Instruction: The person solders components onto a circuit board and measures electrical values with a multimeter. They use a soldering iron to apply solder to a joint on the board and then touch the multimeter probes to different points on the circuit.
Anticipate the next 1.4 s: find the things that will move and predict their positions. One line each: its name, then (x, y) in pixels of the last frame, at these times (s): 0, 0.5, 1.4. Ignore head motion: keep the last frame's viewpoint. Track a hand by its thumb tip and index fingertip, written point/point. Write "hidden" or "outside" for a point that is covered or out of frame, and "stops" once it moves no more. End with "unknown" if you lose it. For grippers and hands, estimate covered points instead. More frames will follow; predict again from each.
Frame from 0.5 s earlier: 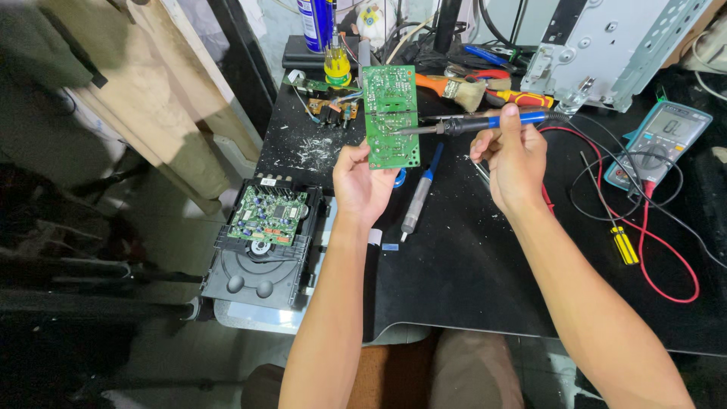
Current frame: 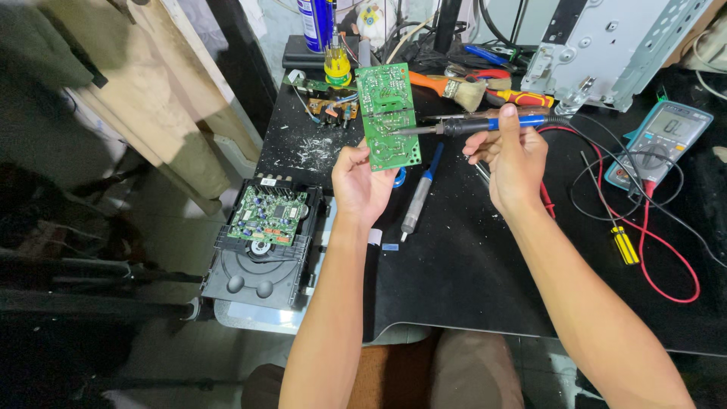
green circuit board: (389, 117) (387, 117) (407, 122)
blue-handled soldering iron: (478, 124) (478, 124) (532, 94)
left hand: (362, 148)/(384, 125) (360, 148)/(382, 128) (375, 148)/(399, 128)
right hand: (512, 108)/(486, 122) (513, 108)/(487, 123) (581, 93)/(543, 94)

